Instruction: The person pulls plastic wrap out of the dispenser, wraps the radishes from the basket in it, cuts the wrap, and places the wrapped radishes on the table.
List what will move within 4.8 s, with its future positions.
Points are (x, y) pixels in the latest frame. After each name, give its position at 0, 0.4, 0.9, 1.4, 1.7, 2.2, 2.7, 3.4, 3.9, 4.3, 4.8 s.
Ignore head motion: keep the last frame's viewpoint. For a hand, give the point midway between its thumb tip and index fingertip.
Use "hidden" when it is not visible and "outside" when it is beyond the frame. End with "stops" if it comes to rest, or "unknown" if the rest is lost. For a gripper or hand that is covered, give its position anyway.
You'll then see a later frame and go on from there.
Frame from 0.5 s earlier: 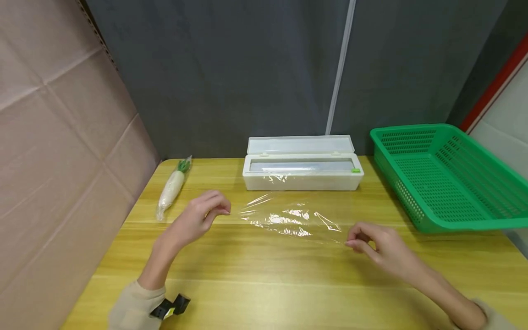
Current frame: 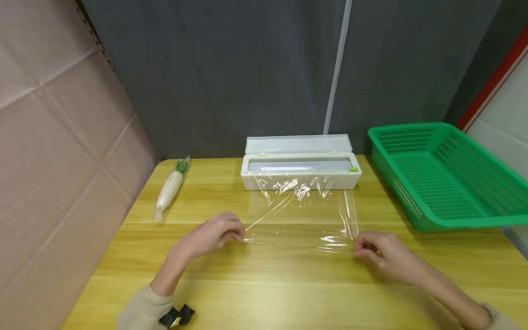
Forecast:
left hand: (240, 240) (247, 254) (249, 260) (249, 260) (254, 260) (253, 254) stops
right hand: (358, 257) (364, 262) (362, 264) (357, 260) (357, 258) (358, 252) (373, 214) (408, 171) (416, 177) unknown

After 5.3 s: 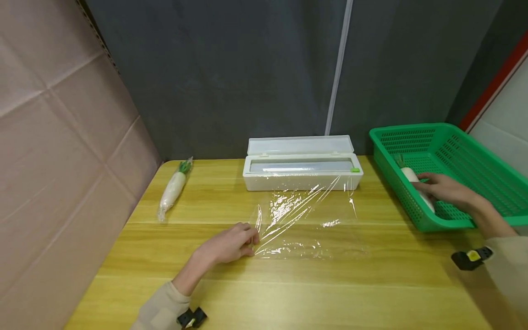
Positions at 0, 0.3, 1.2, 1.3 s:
white radish with green top: (417, 187) (416, 178) (398, 162) hidden
right hand: (418, 180) (420, 171) (402, 154) unknown

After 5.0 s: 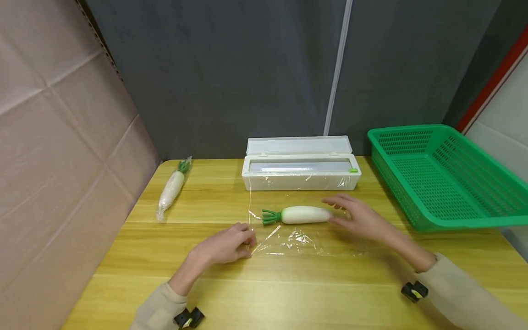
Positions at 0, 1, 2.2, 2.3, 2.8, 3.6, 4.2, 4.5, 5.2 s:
clear plastic wrap sheet: (304, 225) (304, 224) (304, 208) (304, 206) (304, 202) (301, 202) (301, 201) (300, 199) (300, 195)
white radish with green top: (301, 215) (301, 215) (301, 215) (301, 215) (301, 215) (301, 215) (301, 210) (301, 207) (301, 201)
left hand: (251, 255) (248, 252) (247, 232) (247, 230) (247, 212) (248, 201) (249, 200) (249, 201) (245, 202)
right hand: (327, 212) (359, 257) (366, 233) (367, 230) (364, 210) (352, 196) (349, 199) stops

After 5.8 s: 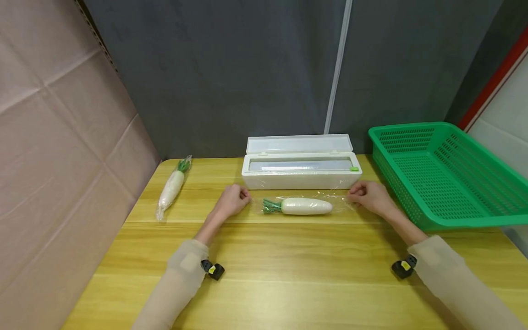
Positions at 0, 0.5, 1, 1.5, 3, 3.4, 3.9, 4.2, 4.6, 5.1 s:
left hand: (249, 200) (248, 200) (251, 192) (269, 185) (328, 174) (344, 171) (353, 169) (357, 169) (355, 169) (353, 169)
right hand: (351, 197) (355, 195) (361, 180) (358, 170) (347, 169) stops

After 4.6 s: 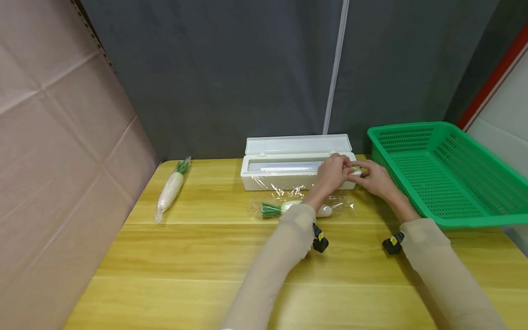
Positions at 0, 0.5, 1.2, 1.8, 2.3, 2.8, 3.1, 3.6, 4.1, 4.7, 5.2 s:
small green slide cutter: (356, 170) (355, 169) (351, 169) (340, 170) (330, 170) (320, 170) (314, 170) (303, 170) (299, 170) (280, 171) (269, 171)
left hand: (354, 169) (352, 169) (348, 170) (338, 170) (328, 170) (318, 170) (311, 170) (300, 170) (297, 169) (278, 169) (267, 171)

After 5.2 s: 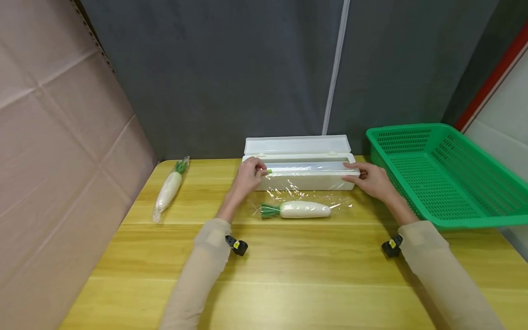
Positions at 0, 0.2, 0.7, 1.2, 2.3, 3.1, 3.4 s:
small green slide cutter: (268, 171) (264, 171) (252, 171) (252, 172) (245, 173) stops
left hand: (266, 171) (262, 171) (250, 172) (248, 172) (240, 172) (248, 171) (253, 174)

